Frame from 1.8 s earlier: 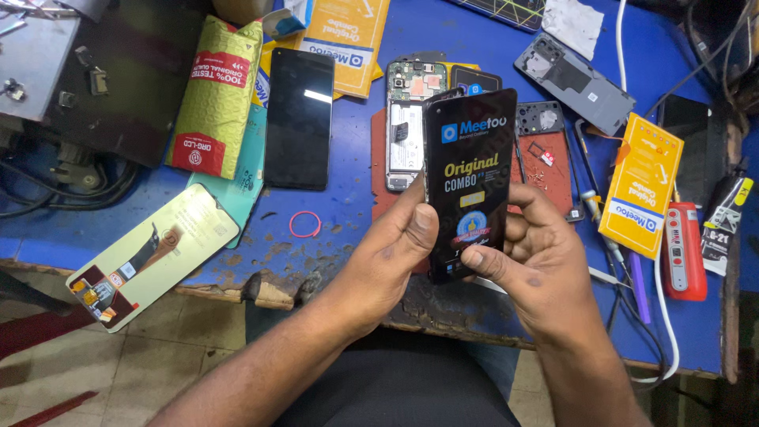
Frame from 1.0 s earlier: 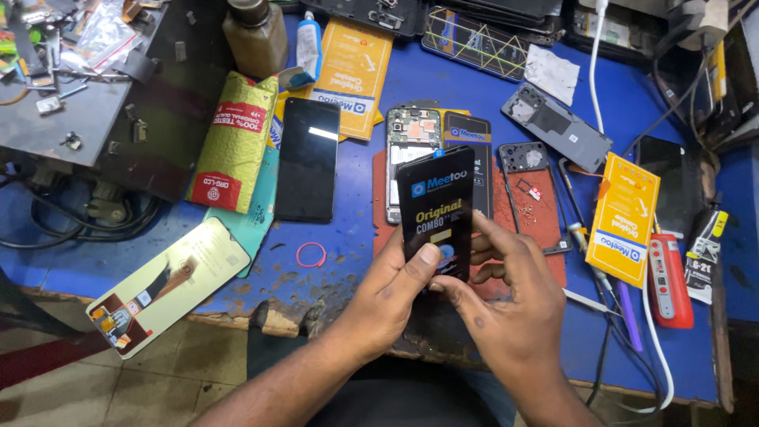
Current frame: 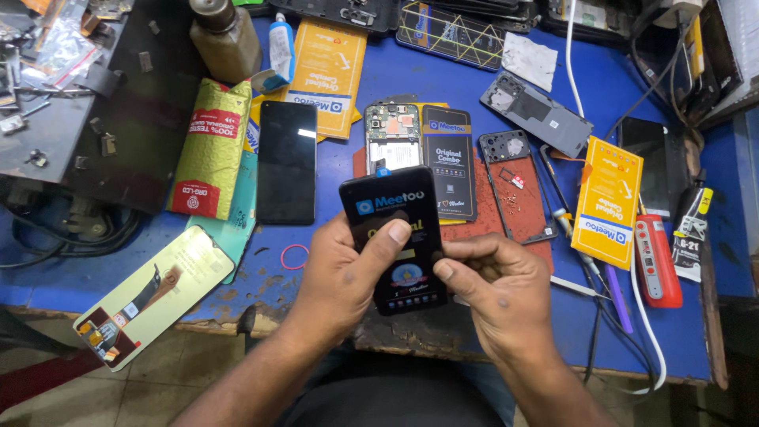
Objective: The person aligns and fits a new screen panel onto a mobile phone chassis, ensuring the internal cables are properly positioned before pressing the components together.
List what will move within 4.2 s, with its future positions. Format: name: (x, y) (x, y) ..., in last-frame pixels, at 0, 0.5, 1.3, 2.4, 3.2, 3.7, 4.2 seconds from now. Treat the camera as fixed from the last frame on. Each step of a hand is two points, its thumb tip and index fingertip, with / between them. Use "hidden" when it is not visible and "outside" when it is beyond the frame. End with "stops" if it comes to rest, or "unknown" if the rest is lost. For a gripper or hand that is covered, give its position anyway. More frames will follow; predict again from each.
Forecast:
open phone with Meetoo-labelled screen panel: (396, 240) (419, 263) (385, 232) (357, 231) (360, 239) stops
left hand: (399, 230)/(412, 220) (427, 262)/(434, 241) (383, 211)/(397, 202) (379, 241)/(385, 191) (397, 256)/(398, 200) (402, 260)/(396, 205) (396, 255)/(390, 199)
right hand: (445, 269)/(452, 250) (474, 235)/(476, 211) (441, 273)/(436, 262) (468, 263)/(471, 244) (450, 275)/(455, 254) stops

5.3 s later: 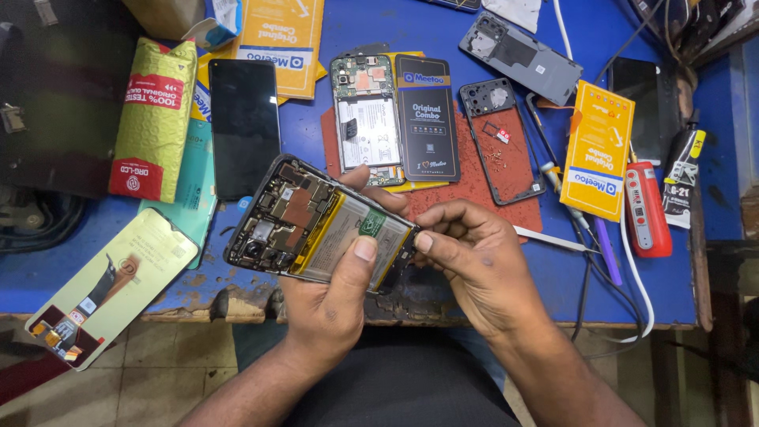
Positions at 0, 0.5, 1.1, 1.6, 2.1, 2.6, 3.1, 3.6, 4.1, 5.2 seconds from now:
open phone with Meetoo-labelled screen panel: (324, 227) (323, 227) (328, 234) (333, 249) (322, 236) (334, 259) (324, 210) (325, 212) (321, 218) (348, 225)
left hand: (367, 240)/(356, 176) (368, 241)/(356, 177) (374, 248)/(362, 183) (377, 256)/(366, 192) (370, 248)/(358, 183) (379, 262)/(369, 200) (341, 210)/(349, 149) (348, 221)/(350, 154) (353, 232)/(347, 162) (353, 214)/(381, 172)
right hand: (425, 241)/(425, 221) (428, 241)/(426, 222) (424, 242)/(425, 226) (420, 239)/(422, 225) (424, 240)/(425, 224) (421, 242)/(423, 227) (442, 257)/(437, 240) (433, 272)/(421, 254) (424, 268)/(416, 254) (423, 280)/(416, 268)

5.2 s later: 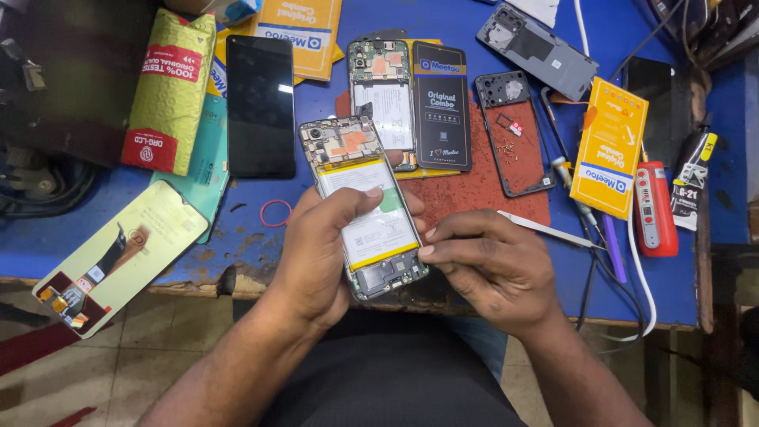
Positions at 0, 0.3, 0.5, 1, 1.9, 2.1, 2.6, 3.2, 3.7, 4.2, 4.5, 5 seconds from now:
open phone with Meetoo-labelled screen panel: (362, 206) (362, 209) (362, 208) (365, 215) (368, 217) (368, 218) (365, 220) (368, 213) (368, 213) (385, 220) (386, 232) (369, 194)
left hand: (368, 194)/(396, 156) (369, 193)/(396, 162) (368, 193)/(396, 178) (372, 204)/(399, 195) (370, 203)/(401, 195) (371, 202)/(402, 196) (371, 206)/(401, 187) (370, 204)/(408, 162) (374, 208)/(407, 163) (400, 237)/(424, 216) (402, 244)/(424, 222) (387, 204)/(409, 183)
right hand: (433, 264)/(427, 251) (435, 268)/(423, 254) (434, 267)/(420, 254) (414, 282)/(417, 273) (412, 287)/(426, 267) (412, 286)/(423, 269) (415, 289)/(423, 275) (418, 301)/(440, 266) (414, 291)/(424, 279) (445, 224)/(430, 200) (426, 226)/(400, 191) (457, 216)/(454, 171)

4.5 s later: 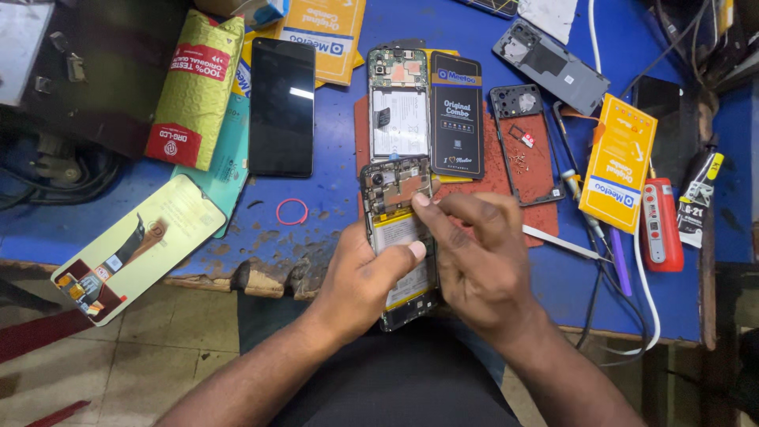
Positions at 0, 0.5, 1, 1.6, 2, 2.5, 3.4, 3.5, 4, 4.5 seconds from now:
open phone with Meetoo-labelled screen panel: (401, 237) (385, 200) (403, 186) (415, 193) (416, 197) (412, 198) (418, 197) stops
left hand: (415, 250)/(437, 229) (403, 210)/(424, 191) (441, 238)/(381, 137) (449, 249)/(386, 139) stops
right hand: (439, 233)/(417, 198) (472, 224)/(471, 180) (433, 253)/(444, 224) (453, 226)/(457, 221) stops

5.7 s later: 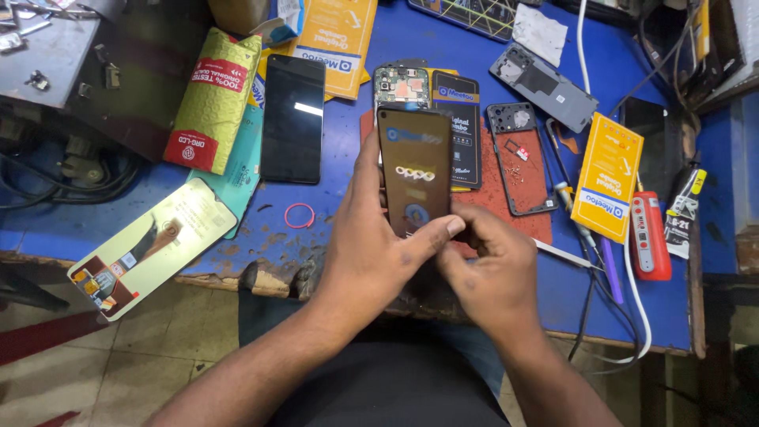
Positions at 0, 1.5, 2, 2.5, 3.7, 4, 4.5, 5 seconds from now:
open phone with Meetoo-labelled screen panel: (415, 178) (360, 212) (361, 214) (385, 216) (391, 217) (389, 215) (387, 211) (392, 215)
black plastic phone mid-frame: (521, 158) (520, 156) (526, 155) (499, 153) (389, 216) (387, 214) (385, 210) (390, 214)
left hand: (454, 224)/(387, 123) (377, 219)/(364, 162) (378, 216)/(365, 163) (396, 217)/(395, 165) (396, 212)/(406, 172) (393, 206)/(413, 179) (381, 199)/(406, 178) (384, 198)/(408, 186)
right hand: (439, 239)/(441, 209) (502, 202)/(522, 200) (533, 191)/(545, 191) (561, 195)/(550, 198) (415, 275)/(421, 231) (407, 289)/(418, 226) (422, 274)/(425, 251) (430, 270)/(421, 254)

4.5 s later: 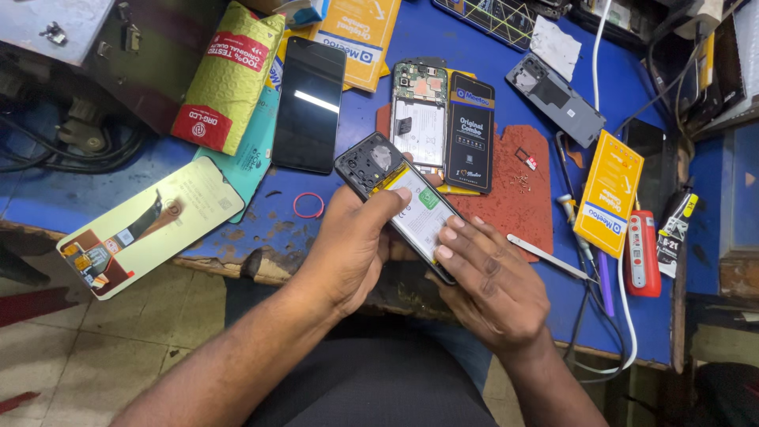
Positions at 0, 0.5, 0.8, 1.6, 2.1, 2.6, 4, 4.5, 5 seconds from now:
open phone with Meetoo-labelled screen panel: (406, 205) (410, 209) (408, 208) (442, 205) (436, 215) (425, 222) (421, 216) (423, 213) (428, 209)
black plastic phone mid-frame: (404, 204) (409, 208) (408, 206) (451, 193) (448, 202) (424, 210) (425, 210) (426, 207) (429, 201)
left hand: (402, 193)/(427, 175) (405, 191)/(427, 182) (409, 189)/(429, 184) (388, 180)/(395, 160) (389, 205)/(406, 184) (385, 220)/(416, 198) (367, 204)/(374, 188) (364, 196)/(366, 181) (355, 187)/(360, 176)
right hand: (434, 272)/(442, 248) (443, 269)/(439, 251) (440, 255)/(438, 244) (501, 241)/(517, 216) (458, 228)/(480, 198) (434, 219)/(454, 200) (474, 232)/(492, 221) (474, 238)/(493, 220) (484, 237)/(506, 218)

